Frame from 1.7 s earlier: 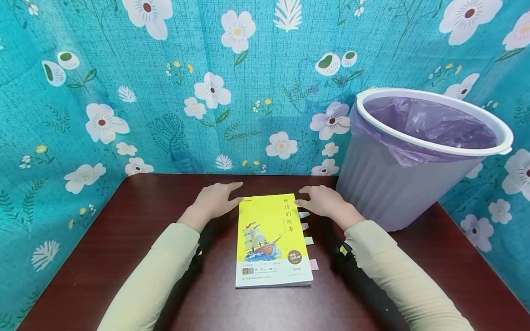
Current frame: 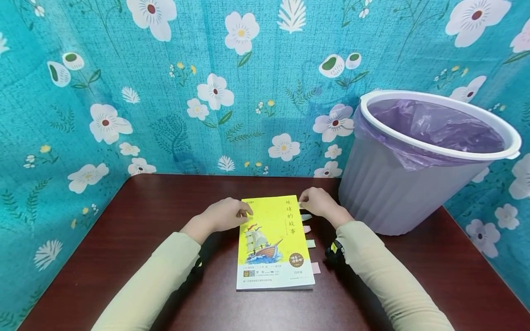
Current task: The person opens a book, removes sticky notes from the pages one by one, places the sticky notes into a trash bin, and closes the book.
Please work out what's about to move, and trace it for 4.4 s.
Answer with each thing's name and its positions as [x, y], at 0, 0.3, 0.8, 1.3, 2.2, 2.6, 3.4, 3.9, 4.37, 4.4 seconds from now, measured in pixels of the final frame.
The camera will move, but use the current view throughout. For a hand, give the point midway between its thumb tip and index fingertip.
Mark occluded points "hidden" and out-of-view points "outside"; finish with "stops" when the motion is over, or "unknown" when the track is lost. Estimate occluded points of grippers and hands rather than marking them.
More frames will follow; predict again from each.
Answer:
yellow paperback book: [273, 241] [273, 241] [273, 239] [272, 237] [270, 237] [271, 237] [265, 237] [250, 236] [244, 238] [244, 238]
narrow yellow sticky strip: hidden hidden [303, 197] [300, 190] [291, 183] [292, 186] [292, 202] stops
left hand: [254, 219] [254, 219] [259, 215] [271, 209] [299, 222] [288, 217] [240, 214] [214, 223] [202, 228] [201, 228]
right hand: [303, 206] [303, 204] [302, 199] [298, 193] [290, 186] [293, 191] [296, 213] [298, 215] [300, 220] [300, 220]

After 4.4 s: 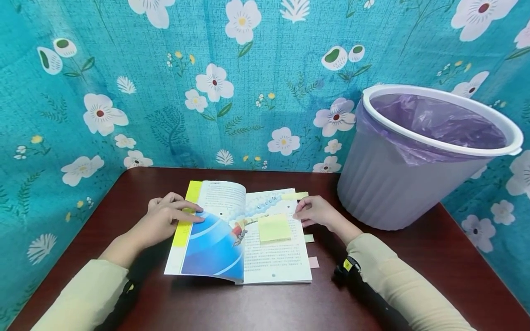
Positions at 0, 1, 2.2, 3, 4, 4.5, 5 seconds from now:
left hand: [200, 223] [234, 224] [255, 249] [259, 258] stops
right hand: [299, 216] [296, 224] [289, 232] [288, 238] [294, 238] [295, 237] [299, 232]

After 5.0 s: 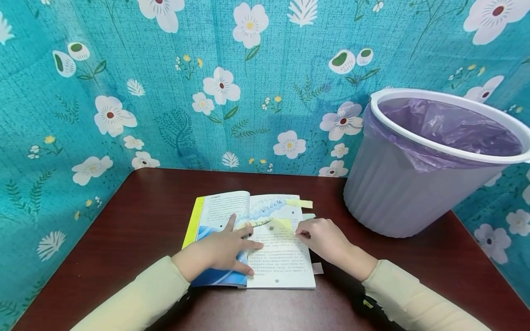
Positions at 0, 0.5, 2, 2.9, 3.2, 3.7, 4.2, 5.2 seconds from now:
square yellow sticky note: [282, 227] [286, 224] [289, 211] [304, 192] [307, 187] [314, 176] [323, 163] [359, 126]
right hand: [303, 236] [308, 233] [310, 216] [328, 200] [331, 194] [339, 184] [350, 172] [386, 138]

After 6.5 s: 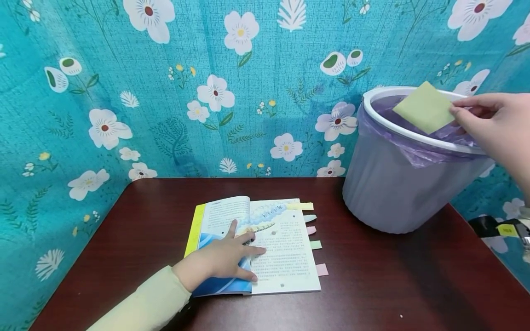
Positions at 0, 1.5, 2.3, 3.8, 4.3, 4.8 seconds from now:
right hand: [462, 104] [450, 96] [404, 94] [318, 177] [311, 200] [311, 206]

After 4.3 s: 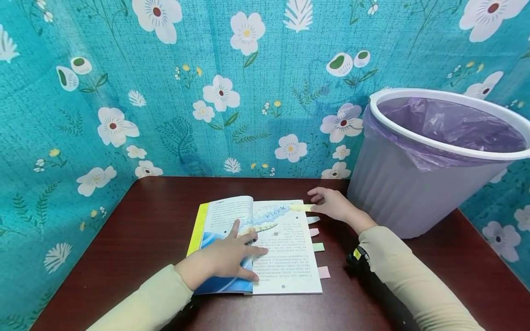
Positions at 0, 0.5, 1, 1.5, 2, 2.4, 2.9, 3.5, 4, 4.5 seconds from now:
narrow yellow sticky strip: [303, 208] [302, 207] [302, 208] [303, 209] [304, 210] [305, 208] [306, 212] [310, 211] [314, 208] [320, 200]
right hand: [315, 201] [315, 208] [313, 212] [313, 214] [316, 212] [317, 211] [320, 212] [326, 209] [331, 205] [341, 196]

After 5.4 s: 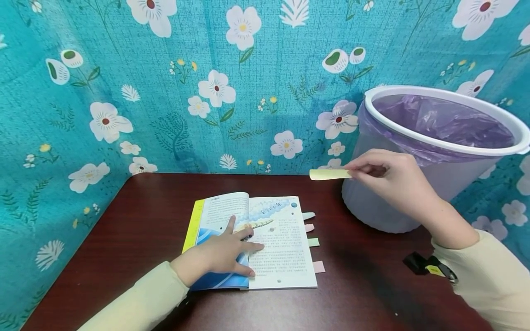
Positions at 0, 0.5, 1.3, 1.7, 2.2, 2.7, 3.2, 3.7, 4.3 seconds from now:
narrow yellow sticky strip: [330, 174] [343, 166] [405, 113] [426, 110] [445, 118] [438, 130] hidden hidden hidden
right hand: [355, 172] [371, 158] [440, 108] [462, 102] [481, 100] [466, 115] [461, 115] [447, 115] [436, 105]

